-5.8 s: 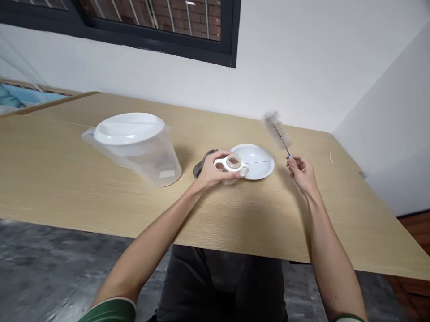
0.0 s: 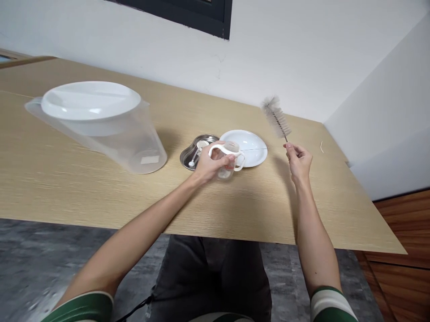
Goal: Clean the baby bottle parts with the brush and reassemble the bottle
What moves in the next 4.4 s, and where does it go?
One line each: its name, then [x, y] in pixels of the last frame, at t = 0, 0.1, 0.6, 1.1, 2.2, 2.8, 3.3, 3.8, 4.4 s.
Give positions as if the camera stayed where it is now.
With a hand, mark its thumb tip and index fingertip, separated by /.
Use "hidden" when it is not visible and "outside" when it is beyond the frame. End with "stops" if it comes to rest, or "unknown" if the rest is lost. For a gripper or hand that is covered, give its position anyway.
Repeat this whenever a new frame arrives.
clear baby bottle with white handles: [227, 159] [220, 154] [209, 150] [218, 157] [220, 159] [215, 159] [217, 161] [210, 155] [208, 154]
bottle brush with blue handle: [282, 128] [278, 129] [257, 152] [259, 162] [257, 161] [254, 160] [256, 164] [253, 156] [251, 151]
left hand: [236, 156]/[230, 148] [232, 159]/[226, 144] [222, 160]/[219, 141] [226, 165]/[225, 151] [228, 166]/[230, 152] [223, 165]/[225, 150] [224, 164]/[228, 152] [218, 162]/[219, 148] [216, 160]/[218, 145]
right hand: [288, 143]/[283, 147] [286, 144]/[281, 147] [267, 159]/[266, 157] [270, 168]/[268, 168] [265, 166]/[264, 163] [264, 166]/[263, 162] [266, 166]/[269, 177] [264, 165]/[268, 157] [274, 156]/[276, 146]

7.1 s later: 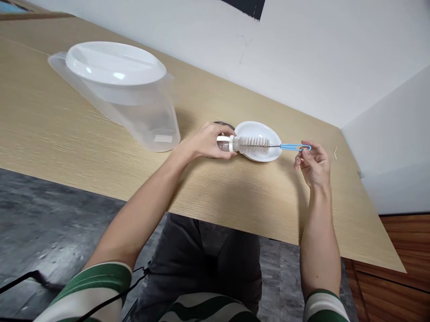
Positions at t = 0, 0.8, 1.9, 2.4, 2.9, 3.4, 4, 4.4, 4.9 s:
right hand: [303, 150]/[302, 143] [305, 150]/[301, 147] [301, 147]/[300, 148] [305, 145]/[305, 159] [307, 146]/[302, 153] [304, 153]/[305, 145] [310, 146]/[305, 156] [299, 150]/[306, 139] [306, 147]/[303, 157]

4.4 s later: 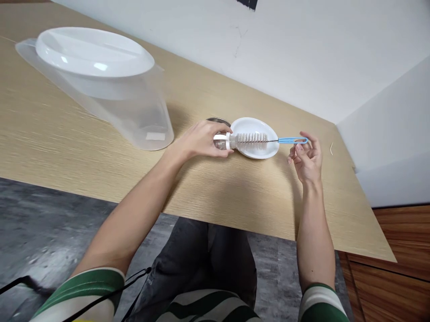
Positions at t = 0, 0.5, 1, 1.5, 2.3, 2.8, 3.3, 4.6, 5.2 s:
right hand: [296, 146]/[303, 136] [303, 143]/[300, 153] [300, 146]/[299, 138] [305, 142]/[297, 143] [304, 145]/[296, 145] [295, 146]/[297, 141] [301, 141]/[299, 151] [298, 142]/[292, 140] [297, 145]/[294, 142]

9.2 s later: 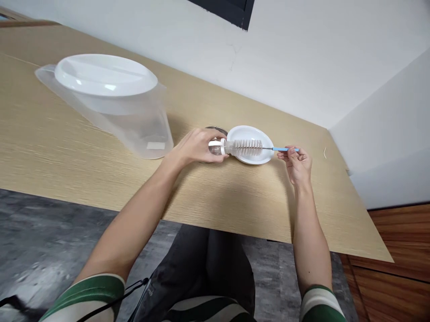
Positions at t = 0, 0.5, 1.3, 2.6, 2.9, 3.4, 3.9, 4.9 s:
clear baby bottle with white handles: [216, 148] [215, 146] [213, 138] [215, 135] [230, 121] [250, 136] [243, 131] [236, 168]
bottle brush with blue handle: [263, 148] [259, 148] [302, 134] [274, 148] stops
left hand: [225, 156]/[228, 141] [225, 155]/[226, 142] [222, 146]/[219, 131] [230, 135]/[221, 121] [237, 129]/[244, 117] [256, 128]/[257, 138] [247, 124]/[253, 136] [240, 181]/[239, 150]
right hand: [289, 148]/[286, 149] [282, 151]/[283, 146] [323, 148]/[319, 152] [277, 160]/[277, 156] stops

